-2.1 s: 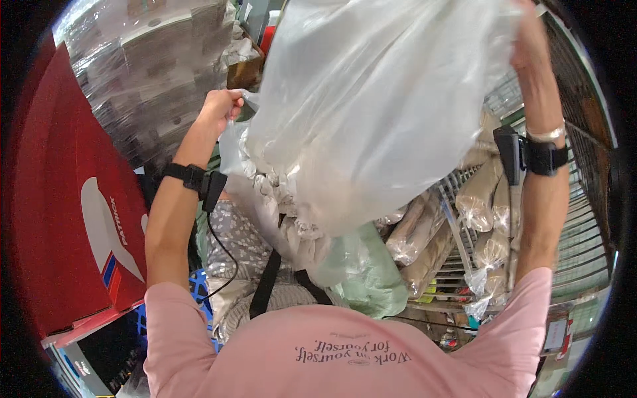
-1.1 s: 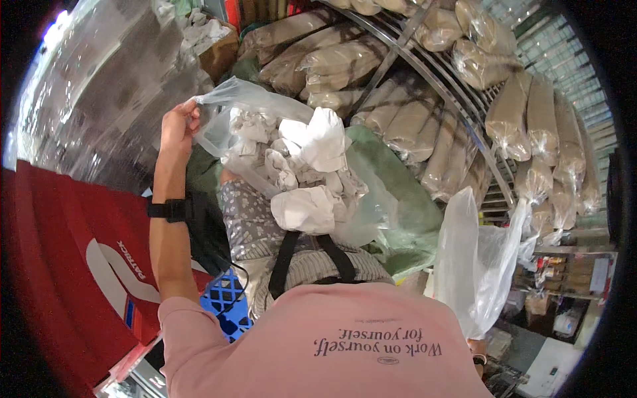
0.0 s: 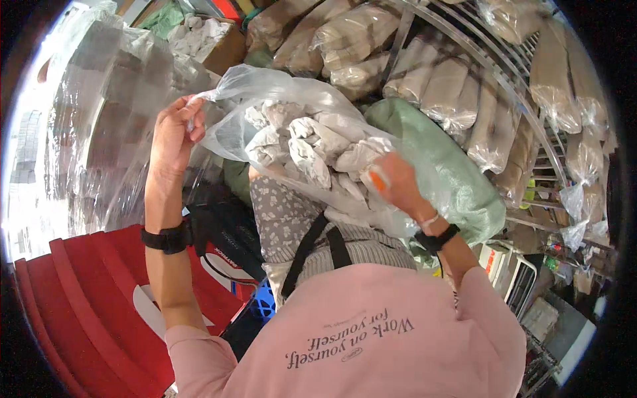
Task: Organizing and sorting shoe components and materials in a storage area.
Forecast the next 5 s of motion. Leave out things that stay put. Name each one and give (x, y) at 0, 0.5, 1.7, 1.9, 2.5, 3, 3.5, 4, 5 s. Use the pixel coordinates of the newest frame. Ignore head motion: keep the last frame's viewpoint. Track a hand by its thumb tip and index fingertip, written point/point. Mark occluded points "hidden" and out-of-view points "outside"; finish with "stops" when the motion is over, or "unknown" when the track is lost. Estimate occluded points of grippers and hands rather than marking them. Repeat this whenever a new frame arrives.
clear plastic bag of crumpled paper: (314, 149) (329, 146) (321, 150) (330, 150) (326, 166) (340, 157) (337, 166) (331, 171) (344, 155)
left hand: (198, 99)/(204, 100) (212, 81)/(215, 83) (208, 92)/(214, 86) (193, 65)/(202, 57) (371, 138)/(353, 102) (342, 56)/(334, 53) (348, 105)/(342, 91) (359, 99)/(347, 96) (366, 77)/(360, 81)
right hand: (367, 185)/(369, 167) (342, 233)/(344, 221) (426, 236)/(424, 220) (457, 207)/(452, 199) (368, 100)/(346, 72) (348, 120)/(356, 88) (396, 126)/(383, 110) (369, 133)/(364, 147) (377, 127)/(372, 119)

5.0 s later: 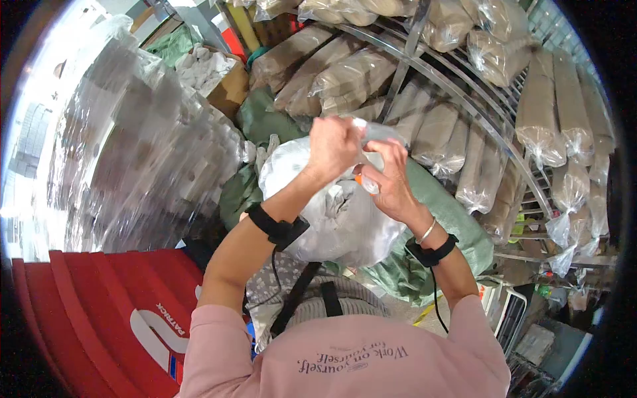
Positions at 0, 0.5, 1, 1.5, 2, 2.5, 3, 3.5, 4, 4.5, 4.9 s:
clear plastic bag of crumpled paper: (333, 204) (327, 194) (333, 174) (310, 157) (307, 168) (300, 162) (297, 175) (307, 178) stops
left hand: (355, 129)/(350, 132) (310, 125)/(311, 140) (282, 107)/(282, 116) (308, 145)/(312, 138) (309, 137)/(312, 148) (316, 130)/(321, 117) (316, 151)/(313, 131) (320, 165)/(323, 156) (324, 152)/(330, 152) (325, 163)/(334, 159) (327, 166)/(327, 163)
right hand: (364, 178)/(360, 171) (384, 200)/(382, 207) (352, 199)/(349, 222) (361, 162)/(363, 165) (327, 176)/(329, 162) (309, 169)/(316, 146) (327, 153)/(323, 151) (329, 164)/(327, 161) (333, 155)/(332, 154) (335, 161)/(336, 161) (338, 169)/(339, 169)

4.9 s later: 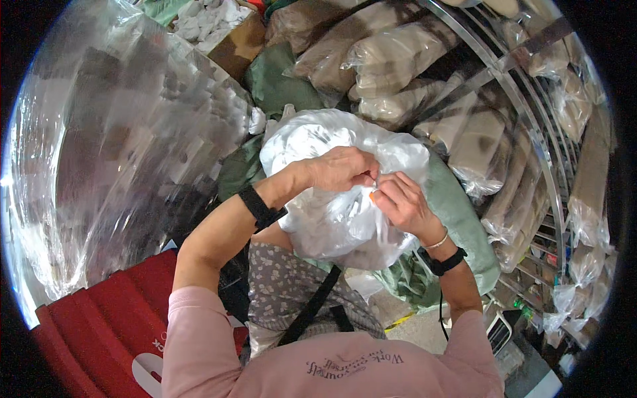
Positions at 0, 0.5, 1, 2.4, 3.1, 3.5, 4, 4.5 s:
clear plastic bag of crumpled paper: (340, 191) (345, 186) (383, 158) (365, 171) (371, 160) (392, 182) (375, 193) (375, 193)
empty translucent plastic bag: hidden hidden hidden hidden (344, 301) (370, 315) (450, 313) (437, 300)
left hand: (368, 183)/(368, 178) (344, 153)/(344, 142) (254, 165)/(245, 161) (441, 201)/(423, 135) (399, 209)/(377, 180) (437, 232)/(424, 204) (450, 294)/(460, 280) (444, 306)/(450, 279)
right hand: (383, 195)/(385, 197) (384, 216)/(385, 199) (462, 173)/(463, 162) (420, 184)/(425, 176) (338, 299)/(348, 308) (379, 315)/(377, 316) (446, 334)/(478, 326) (453, 333)/(492, 299)

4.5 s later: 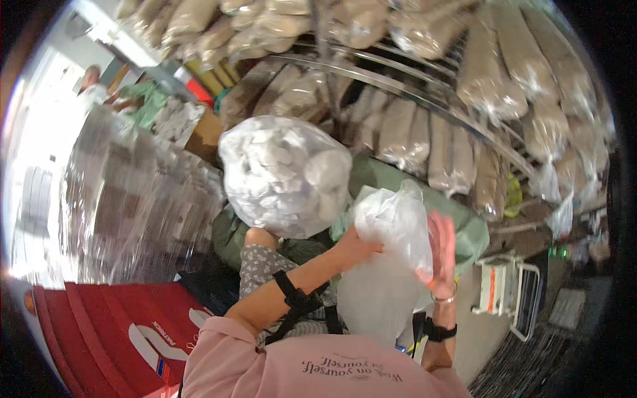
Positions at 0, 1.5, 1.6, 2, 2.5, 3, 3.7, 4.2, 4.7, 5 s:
clear plastic bag of crumpled paper: (286, 177) (286, 177) (286, 177) (286, 177) (263, 186) (273, 179) (276, 176) stops
empty translucent plastic bag: (386, 254) (255, 168) (261, 165) (277, 159) (265, 143) (272, 158) hidden hidden hidden hidden
left hand: (389, 253)/(389, 231) (254, 180)/(251, 171) (260, 174)/(256, 165) (267, 171)/(262, 165) (251, 159)/(254, 156) (256, 170)/(246, 183) (251, 173)/(241, 183) (268, 176)/(259, 164) (270, 167)/(266, 153) (248, 167)/(250, 156)
right hand: (406, 270)/(428, 221) (276, 179)/(267, 165) (265, 179)/(257, 165) (268, 188)/(263, 173) (261, 171)/(242, 154) (262, 189)/(262, 189) (264, 186)/(264, 181) (296, 146)/(296, 145) (298, 149)/(295, 146) (278, 154)/(274, 148)

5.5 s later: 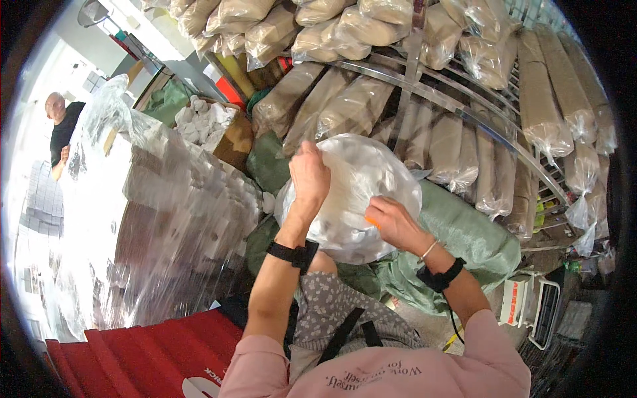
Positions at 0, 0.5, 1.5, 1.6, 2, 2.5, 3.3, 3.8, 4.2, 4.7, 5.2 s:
clear plastic bag of crumpled paper: (350, 197) (358, 192) (357, 196) (357, 196) (354, 198) (367, 198) (360, 201) (360, 199) (374, 197) (376, 191) (363, 192)
left hand: (319, 156)/(315, 154) (338, 195)/(337, 176) (369, 228)/(379, 194) (373, 213)/(370, 185) (371, 198)/(362, 179) (323, 212)/(330, 198) (315, 232)/(315, 224) (335, 240)/(334, 235) (350, 217)/(358, 192) (362, 203)/(362, 192) (381, 224)/(370, 200)
right hand: (378, 219)/(379, 217) (365, 162)/(367, 160) (380, 162)/(378, 160) (382, 168)/(386, 158) (378, 192)/(380, 190) (345, 228)/(348, 207) (363, 235)/(354, 221) (366, 243)/(364, 235) (376, 244)/(369, 229) (388, 212)/(403, 197) (415, 205)/(420, 197)

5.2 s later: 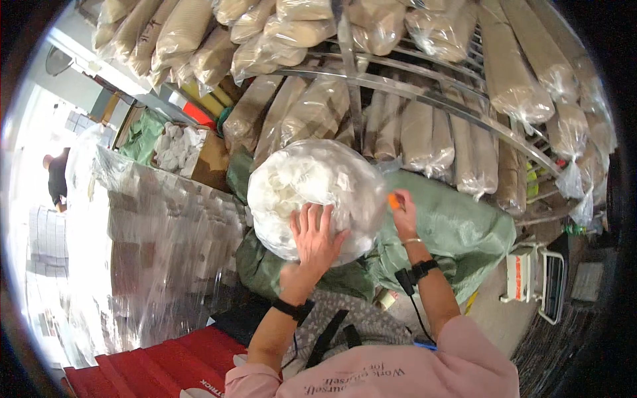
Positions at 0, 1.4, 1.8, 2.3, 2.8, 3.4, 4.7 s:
clear plastic bag of crumpled paper: (317, 202) (201, 127) (213, 145) (176, 122) (202, 128) (170, 140) (193, 160)
elongated white paper wad: hidden hidden hidden (267, 204) (267, 204) (267, 204) (281, 221)
left hand: (344, 229)/(327, 208) (163, 156)/(173, 155) (239, 184)/(225, 193) (186, 162)/(180, 174) (201, 162)/(204, 173) (206, 149)/(187, 147) (281, 227)/(277, 223)
right hand: (386, 201)/(391, 192) (178, 131)/(177, 122) (190, 118)/(187, 116) (138, 114)/(138, 108) (238, 131)/(243, 123) (211, 154)/(205, 143) (361, 253)/(355, 247)

